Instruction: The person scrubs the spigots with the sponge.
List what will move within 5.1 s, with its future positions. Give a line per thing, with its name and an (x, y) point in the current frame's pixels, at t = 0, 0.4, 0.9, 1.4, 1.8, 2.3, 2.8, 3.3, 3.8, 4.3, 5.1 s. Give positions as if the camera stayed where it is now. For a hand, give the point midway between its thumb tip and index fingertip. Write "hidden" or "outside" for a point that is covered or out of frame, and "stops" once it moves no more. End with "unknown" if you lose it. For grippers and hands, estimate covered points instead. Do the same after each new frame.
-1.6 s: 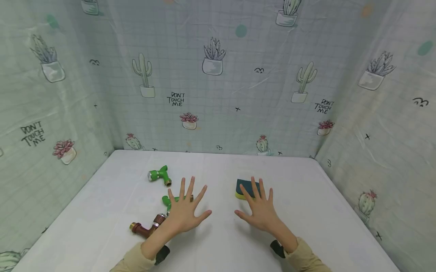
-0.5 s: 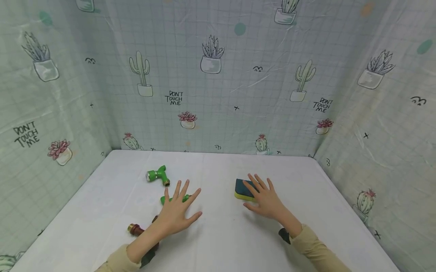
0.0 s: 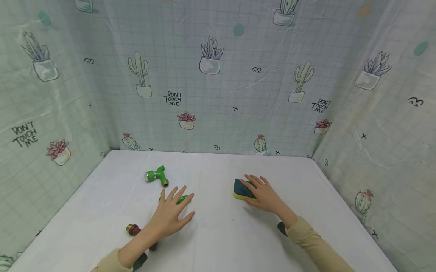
blue and yellow sponge: (244, 190) (244, 190) (244, 189) (244, 189) (244, 189) (246, 189) (249, 191) (249, 193) (252, 195) (251, 195) (242, 196)
brown spigot: (139, 231) (139, 231) (139, 231) (139, 231) (139, 231) (139, 231) (148, 238) (147, 240) (150, 238) (152, 230) (194, 198)
left hand: (192, 205) (186, 207) (178, 211) (165, 216) (155, 220) (156, 228) (156, 235) (155, 236) (155, 231) (159, 216) (195, 192)

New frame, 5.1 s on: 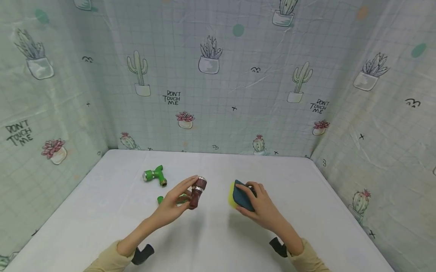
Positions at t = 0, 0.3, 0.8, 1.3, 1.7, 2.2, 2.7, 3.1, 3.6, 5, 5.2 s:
blue and yellow sponge: (241, 196) (234, 196) (231, 197) (232, 197) (228, 198) (225, 199) (235, 192) (234, 195) (228, 201) (222, 207) (223, 207)
brown spigot: (196, 194) (208, 195) (214, 199) (216, 201) (215, 194) (212, 194) (216, 197) (213, 198) (213, 201) (209, 197) (209, 199)
left hand: (194, 192) (204, 189) (213, 197) (211, 189) (211, 186) (210, 187) (208, 186) (205, 185) (208, 187) stops
right hand: (235, 197) (227, 197) (224, 198) (225, 198) (221, 199) (217, 202) (227, 195) (227, 201) (219, 208) (214, 210) (214, 211)

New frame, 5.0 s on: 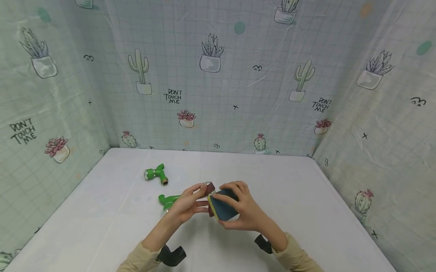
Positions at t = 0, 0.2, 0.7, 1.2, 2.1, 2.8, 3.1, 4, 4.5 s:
blue and yellow sponge: (223, 206) (223, 206) (249, 188) (244, 194) (248, 189) (245, 193) (240, 193) (237, 199) (246, 188)
brown spigot: (210, 196) (210, 198) (215, 201) (216, 201) (228, 204) (226, 202) (221, 200) stops
left hand: (206, 186) (208, 188) (205, 188) (206, 187) (214, 199) (216, 198) (214, 193) stops
right hand: (215, 209) (214, 210) (237, 189) (234, 196) (243, 188) (238, 196) (232, 195) (228, 203) (236, 190)

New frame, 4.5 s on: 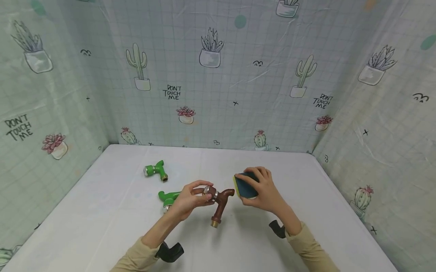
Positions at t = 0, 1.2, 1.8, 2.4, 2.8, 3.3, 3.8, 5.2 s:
blue and yellow sponge: (247, 185) (237, 182) (233, 196) (233, 201) (233, 192) (256, 180) (235, 204) (244, 191)
brown spigot: (221, 201) (222, 199) (214, 187) (213, 183) (212, 189) (212, 186) (205, 179) (219, 198)
left hand: (212, 192) (212, 189) (203, 187) (201, 186) (213, 195) (208, 193) (203, 187) (217, 197)
right hand: (236, 187) (227, 184) (222, 201) (222, 204) (220, 199) (243, 180) (227, 203) (234, 193)

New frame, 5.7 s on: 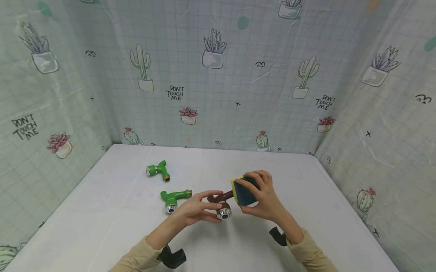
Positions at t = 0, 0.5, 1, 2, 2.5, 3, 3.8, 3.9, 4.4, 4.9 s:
blue and yellow sponge: (245, 191) (256, 190) (248, 193) (245, 189) (251, 187) (251, 194) (242, 191) (237, 190) (235, 208) (236, 195)
brown spigot: (222, 201) (221, 196) (229, 211) (227, 215) (224, 209) (216, 203) (214, 200) (216, 200) (211, 200) (211, 201)
left hand: (221, 200) (215, 197) (223, 211) (215, 210) (214, 201) (211, 191) (215, 191) (217, 193) (209, 189) (212, 192)
right hand: (235, 193) (246, 191) (240, 194) (236, 193) (243, 189) (242, 196) (231, 193) (227, 192) (225, 213) (224, 195)

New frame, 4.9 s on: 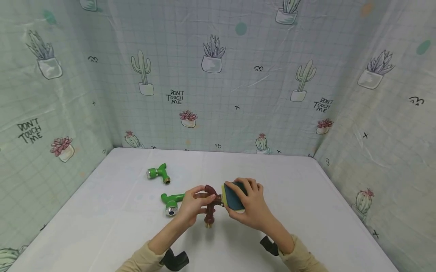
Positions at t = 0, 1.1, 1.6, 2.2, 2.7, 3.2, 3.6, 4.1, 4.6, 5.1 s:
blue and yellow sponge: (235, 196) (247, 208) (250, 194) (234, 205) (240, 202) (247, 199) (241, 193) (239, 205) (243, 194) (242, 203)
brown spigot: (211, 202) (217, 193) (216, 198) (212, 197) (215, 200) (215, 200) (220, 207) (214, 202) stops
left hand: (212, 193) (209, 184) (215, 193) (213, 191) (214, 192) (209, 191) (220, 200) (214, 196) stops
right hand: (224, 196) (236, 210) (240, 194) (224, 208) (228, 214) (235, 203) (230, 193) (229, 206) (232, 195) (232, 203)

